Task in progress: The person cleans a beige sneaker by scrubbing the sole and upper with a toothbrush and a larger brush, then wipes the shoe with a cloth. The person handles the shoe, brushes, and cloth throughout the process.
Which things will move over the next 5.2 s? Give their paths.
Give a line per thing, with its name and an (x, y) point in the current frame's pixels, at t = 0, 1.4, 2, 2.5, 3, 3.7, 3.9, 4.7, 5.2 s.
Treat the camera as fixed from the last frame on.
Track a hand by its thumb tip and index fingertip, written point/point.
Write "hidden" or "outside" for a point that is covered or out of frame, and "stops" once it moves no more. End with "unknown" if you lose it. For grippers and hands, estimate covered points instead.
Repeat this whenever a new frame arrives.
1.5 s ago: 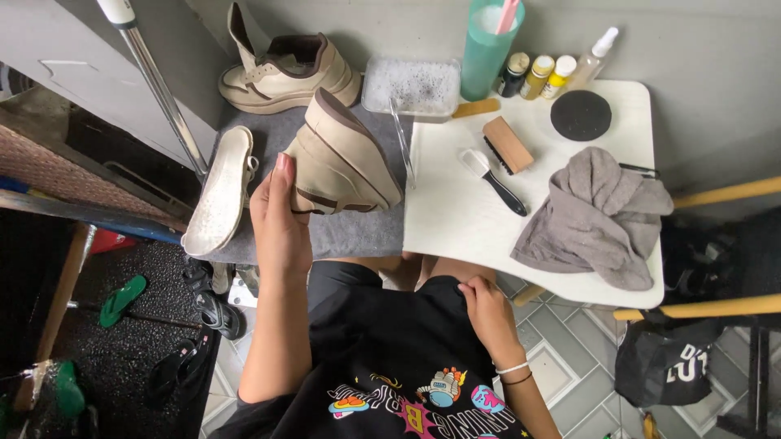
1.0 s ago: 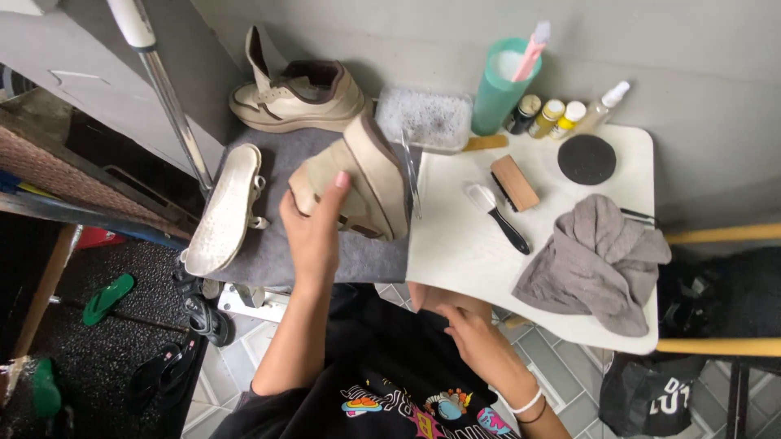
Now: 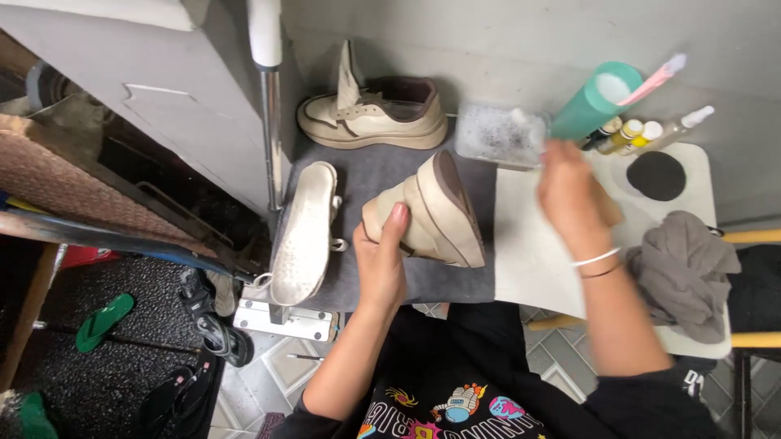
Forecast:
beige sneaker: (427, 217) (456, 212) (457, 210) (474, 205) stops
clear toothbrush: (537, 137) (563, 142) (559, 156) (578, 199) (564, 216) (557, 219) (560, 217) (561, 232) (561, 237)
left hand: (404, 196)/(408, 207) (450, 202)/(432, 221) (453, 193)/(429, 216) (471, 194)/(423, 215) (472, 190)/(431, 212) stops
right hand: (548, 159)/(540, 155) (575, 159)/(569, 144) (569, 168)/(564, 161) (612, 207)/(593, 197) (592, 235)/(580, 221) (592, 222)/(578, 219) (592, 230)/(578, 222) (593, 238)/(581, 233) (586, 250)/(572, 241)

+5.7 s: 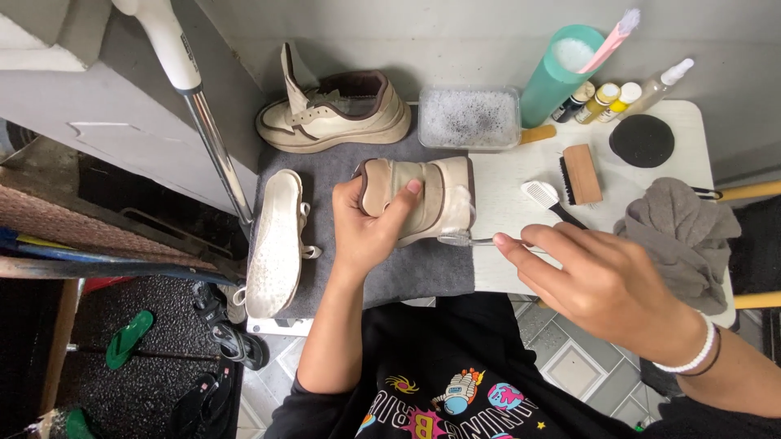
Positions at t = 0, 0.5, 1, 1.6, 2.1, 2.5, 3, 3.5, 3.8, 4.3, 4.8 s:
clear toothbrush: (493, 241) (491, 232) (478, 240) (487, 228) (509, 223) (503, 223) (504, 215) (505, 198) (496, 220) (499, 201) (503, 210)
right hand: (521, 248)/(508, 238) (516, 245)/(495, 237) (508, 247)/(490, 236) (519, 235)/(502, 231) (534, 219)/(536, 222) (532, 221)/(527, 225) (536, 208)/(525, 212) (531, 217)/(510, 213) (528, 212)/(515, 212) (537, 201)/(517, 199) (535, 217)/(520, 215)

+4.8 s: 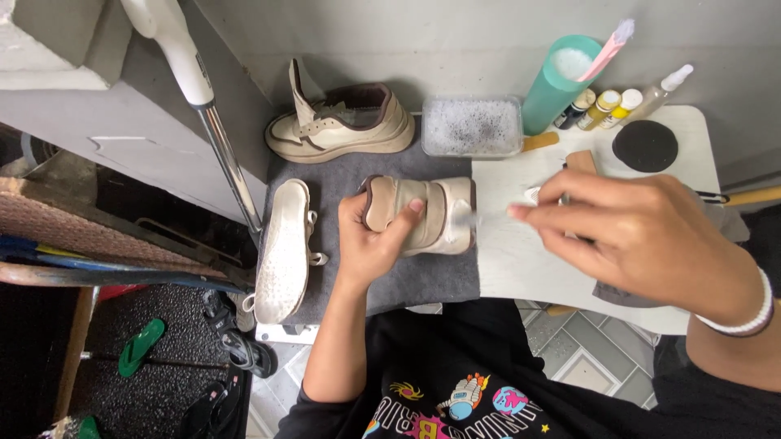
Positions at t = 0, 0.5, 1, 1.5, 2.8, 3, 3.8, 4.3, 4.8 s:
beige sneaker: (420, 215) (417, 213) (415, 213) (416, 214) (415, 213) (413, 214) (405, 202) stops
clear toothbrush: (504, 215) (503, 228) (512, 206) (510, 234) (495, 223) (498, 230) (499, 219) stops
left hand: (416, 200)/(380, 231) (412, 196)/(375, 230) (412, 195)/(374, 231) (412, 195)/(374, 229) (411, 195)/(380, 229) (408, 193)/(374, 230) (394, 179)/(358, 219) (389, 174)/(370, 215) (388, 175)/(375, 215)
right hand: (535, 221)/(520, 220) (532, 224)/(524, 225) (536, 224)/(535, 229) (539, 226)/(532, 227) (525, 218)/(519, 218) (530, 222)/(511, 218) (519, 225)/(520, 227) (527, 227)/(524, 225) (518, 226)/(522, 227)

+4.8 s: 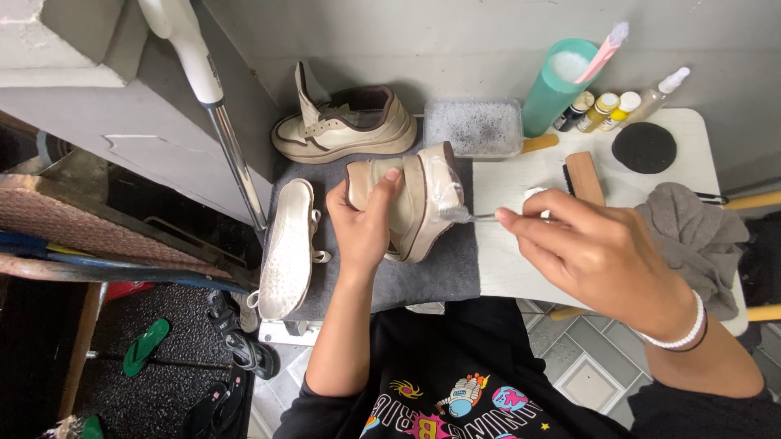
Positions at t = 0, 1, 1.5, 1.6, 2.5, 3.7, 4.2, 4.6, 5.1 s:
beige sneaker: (406, 198) (410, 198) (406, 196) (409, 196) (402, 197) (405, 197) (413, 199) (417, 205) (422, 203)
clear toothbrush: (493, 217) (484, 225) (495, 213) (486, 225) (500, 214) (500, 215) (501, 216) (507, 211) (499, 196)
left hand: (390, 173)/(376, 211) (395, 175)/(384, 216) (392, 174)/(382, 212) (392, 174)/(386, 209) (388, 174)/(382, 210) (391, 176)/(383, 214) (399, 178)/(386, 218) (405, 183)/(390, 222) (410, 183)/(393, 224)
right hand: (515, 220)/(518, 221) (514, 228)/(499, 218) (519, 225)/(502, 217) (514, 228)/(500, 221) (525, 222)/(514, 218) (524, 221)/(520, 220) (520, 224)/(520, 221) (530, 218)/(532, 218) (530, 199)/(518, 196)

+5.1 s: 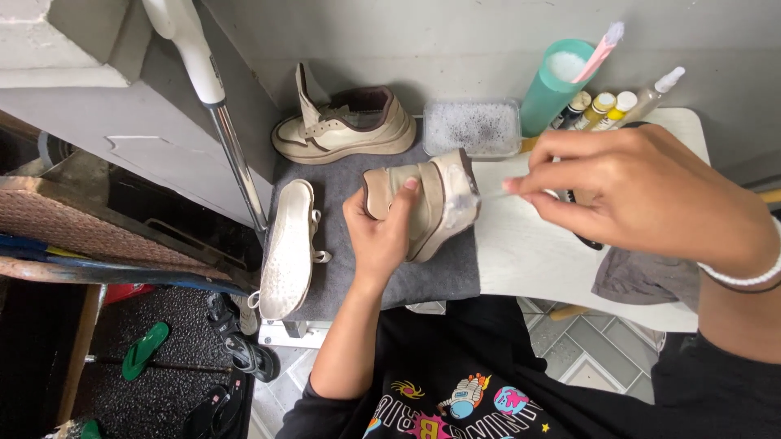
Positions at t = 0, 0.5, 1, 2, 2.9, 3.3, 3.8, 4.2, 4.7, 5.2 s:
clear toothbrush: (499, 193) (498, 197) (503, 186) (511, 183) (515, 181) (491, 219) (489, 217) (485, 227) (501, 207) (503, 207)
left hand: (410, 181)/(394, 221) (415, 184)/(395, 225) (412, 182)/(396, 220) (412, 182)/(393, 220) (409, 182)/(389, 220) (397, 175)/(389, 213) stops
right hand: (530, 196)/(517, 193) (529, 196)/(512, 190) (533, 196)/(521, 195) (539, 196)/(533, 204) (543, 198)/(538, 202) (519, 224)/(512, 217) (508, 222)/(508, 220) (509, 230)/(500, 222) (517, 222)/(509, 215) (520, 219)/(515, 218)

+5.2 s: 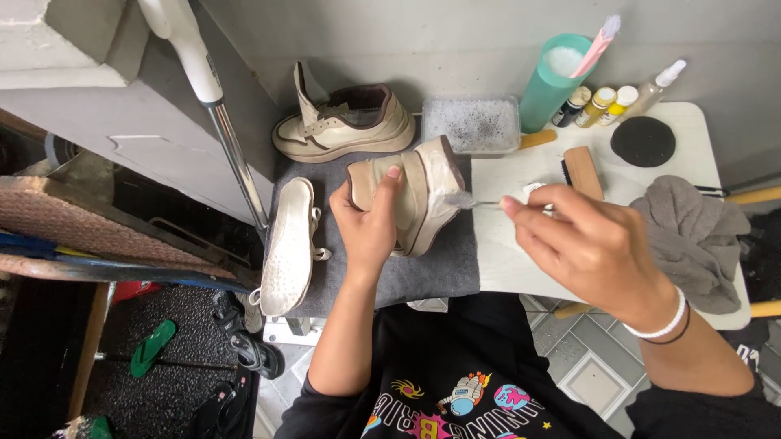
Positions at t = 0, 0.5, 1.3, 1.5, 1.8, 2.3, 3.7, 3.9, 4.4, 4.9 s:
beige sneaker: (406, 191) (401, 192) (402, 195) (405, 194) (411, 192) (418, 196) (432, 206) (432, 208) (428, 227) (418, 226)
clear toothbrush: (497, 202) (480, 231) (500, 208) (501, 210) (497, 220) (509, 196) (508, 172) (510, 171) (516, 208) (504, 230)
left hand: (390, 169)/(385, 204) (385, 171)/(378, 211) (390, 172)/(383, 211) (393, 172)/(382, 213) (396, 173)/(385, 213) (407, 175)/(396, 213) (423, 185)/(397, 225) (423, 189)/(400, 228) (418, 202)/(394, 243) (407, 204)/(400, 236)
right hand: (513, 215)/(509, 214) (501, 232)/(494, 228) (511, 214)/(520, 224) (513, 215)/(521, 226) (516, 222)/(518, 224) (523, 211)/(533, 213) (535, 186)/(524, 185) (535, 184)/(525, 187) (534, 213)/(529, 215) (518, 241)/(512, 247)

